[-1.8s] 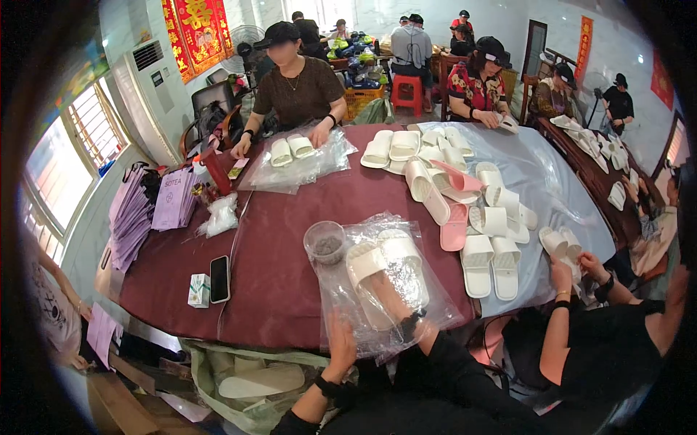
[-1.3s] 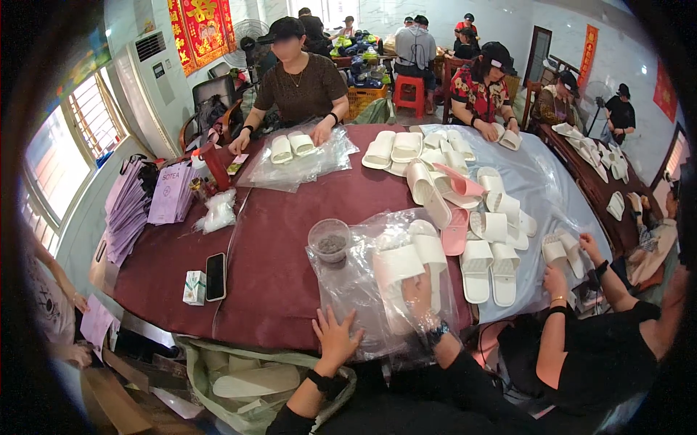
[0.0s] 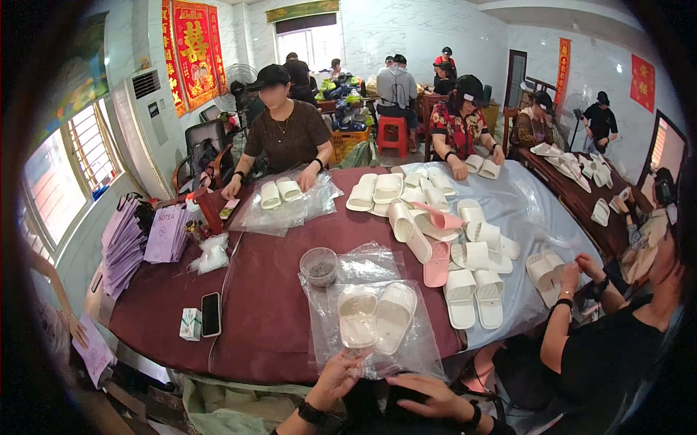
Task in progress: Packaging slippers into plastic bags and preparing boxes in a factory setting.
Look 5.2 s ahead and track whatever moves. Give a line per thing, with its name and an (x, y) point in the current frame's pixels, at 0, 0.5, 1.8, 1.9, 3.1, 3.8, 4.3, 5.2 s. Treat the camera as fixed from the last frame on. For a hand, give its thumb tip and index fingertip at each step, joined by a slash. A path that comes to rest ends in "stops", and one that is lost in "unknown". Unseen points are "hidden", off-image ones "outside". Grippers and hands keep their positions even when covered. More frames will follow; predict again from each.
pair of white slippers: (377, 315) (376, 342) (234, 428) (232, 428) (258, 405) (242, 405) (242, 405) hidden
clear plastic bag: (376, 326) (385, 351) (234, 430) (233, 429) (263, 407) (245, 407) (245, 407) hidden
left hand: (361, 357)/(362, 344) (378, 387)/(389, 366) outside outside (278, 430)/(272, 422) (271, 433)/(270, 427) (315, 394)/(308, 381) (375, 355)/(366, 335)
right hand: (400, 409)/(396, 379) (407, 363)/(402, 339) (281, 418)/(287, 416) (285, 422)/(294, 418) (325, 389)/(325, 384) (318, 370)/(329, 372) (363, 338)/(361, 319) (379, 355)/(380, 332)

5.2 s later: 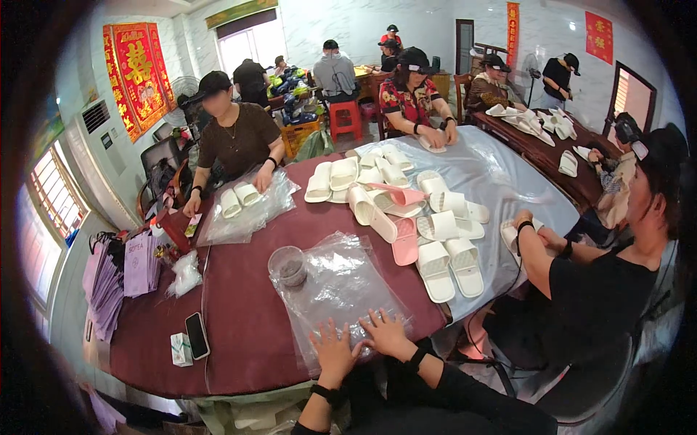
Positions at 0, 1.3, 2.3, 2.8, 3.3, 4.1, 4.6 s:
pair of white slippers: (450, 269) (452, 279) (371, 322) (373, 323) (373, 323) (380, 361) (369, 381)
clear plastic cup: (288, 266) (288, 266) (286, 267) (275, 262) (266, 258) stops
left hand: (360, 344)/(347, 326) (364, 344)/(357, 327) (306, 305)/(301, 288) (294, 291)/(291, 272) (293, 294)/(287, 279) (336, 355)/(334, 351) (327, 347)/(324, 335)
right hand: (365, 343)/(360, 320) (445, 275)/(449, 272) (368, 338)/(371, 320) (368, 339)/(372, 323) (366, 339)/(372, 323) (393, 371)/(382, 355) (385, 392)/(364, 379)

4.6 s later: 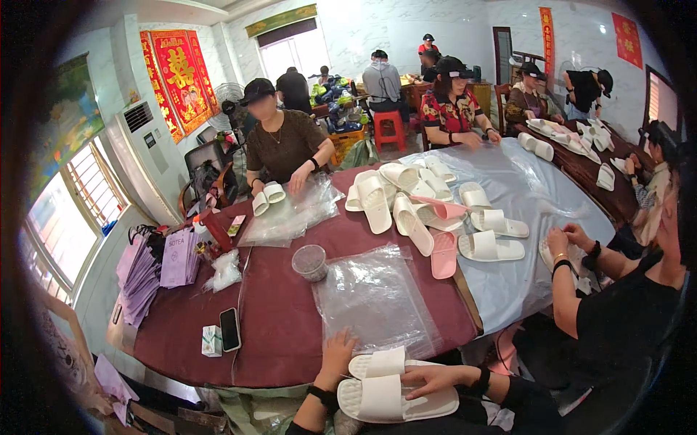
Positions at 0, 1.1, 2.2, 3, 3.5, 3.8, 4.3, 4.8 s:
pair of white slippers: (394, 387) (394, 336) (387, 319) (352, 336) (287, 430) (287, 420) (281, 417) (276, 417)
clear plastic bag: (376, 302) (383, 314) (387, 328) (353, 345) (294, 427) (297, 422) (285, 419) (280, 418)
green woven sack: (261, 410) (261, 410) (261, 410) (278, 422) (279, 422) (277, 419) (274, 413) (274, 413)
left hand: (359, 351)/(358, 339) (390, 352)/(396, 331) (373, 382)/(381, 366) outside outside outside outside/(310, 417) (316, 427)/(310, 415)
right hand: (408, 399)/(390, 385) (392, 359)/(394, 346) (417, 417)/(404, 393) (409, 338)/(402, 325) (304, 413)/(293, 400) (321, 428)/(310, 424) (315, 395)/(308, 386) (310, 398)/(324, 400)

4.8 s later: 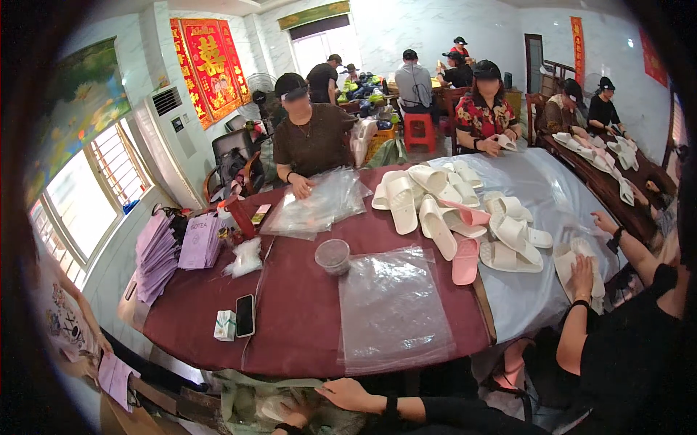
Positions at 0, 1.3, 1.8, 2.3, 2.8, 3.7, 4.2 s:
pair of white slippers: (512, 224) (512, 224) (512, 224) (508, 226) (494, 217) (439, 329) (440, 333)
left hand: (316, 420)/(312, 409) (384, 349)/(377, 328) (401, 357)/(395, 337) stops
right hand: (316, 391)/(330, 395) (402, 338)/(406, 326) (443, 319)/(445, 311) (504, 226)/(518, 226) (502, 218)/(497, 211) (459, 337)/(457, 326) (436, 346)/(438, 318)

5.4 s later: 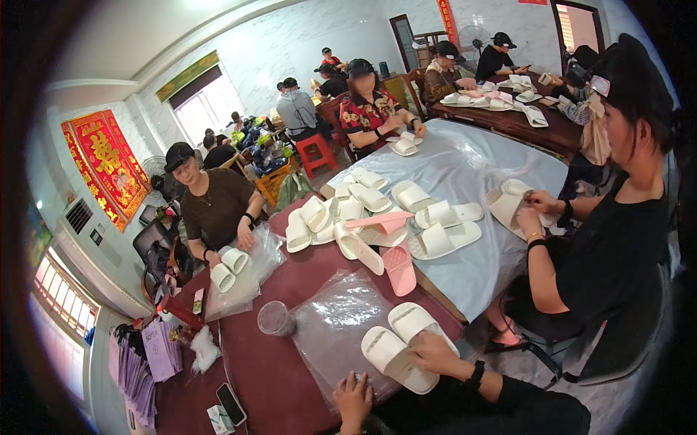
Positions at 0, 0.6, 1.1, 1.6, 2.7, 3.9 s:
pair of white slippers: (407, 346) (397, 365) (411, 395) (412, 378) (431, 397) (409, 393)
clear plastic bag: (346, 330) (356, 325) (357, 327) (353, 319) (363, 329) (356, 331)
left hand: (370, 390)/(365, 376) (377, 385)/(371, 374) (351, 381)/(350, 369) (361, 383)/(360, 368) (383, 378)/(378, 366) (365, 379)/(365, 370)
right hand: (413, 354)/(413, 347) (407, 378)/(396, 367) (417, 409)/(411, 401) (417, 399)/(412, 387) (441, 402)/(423, 401) (423, 404)/(407, 398)

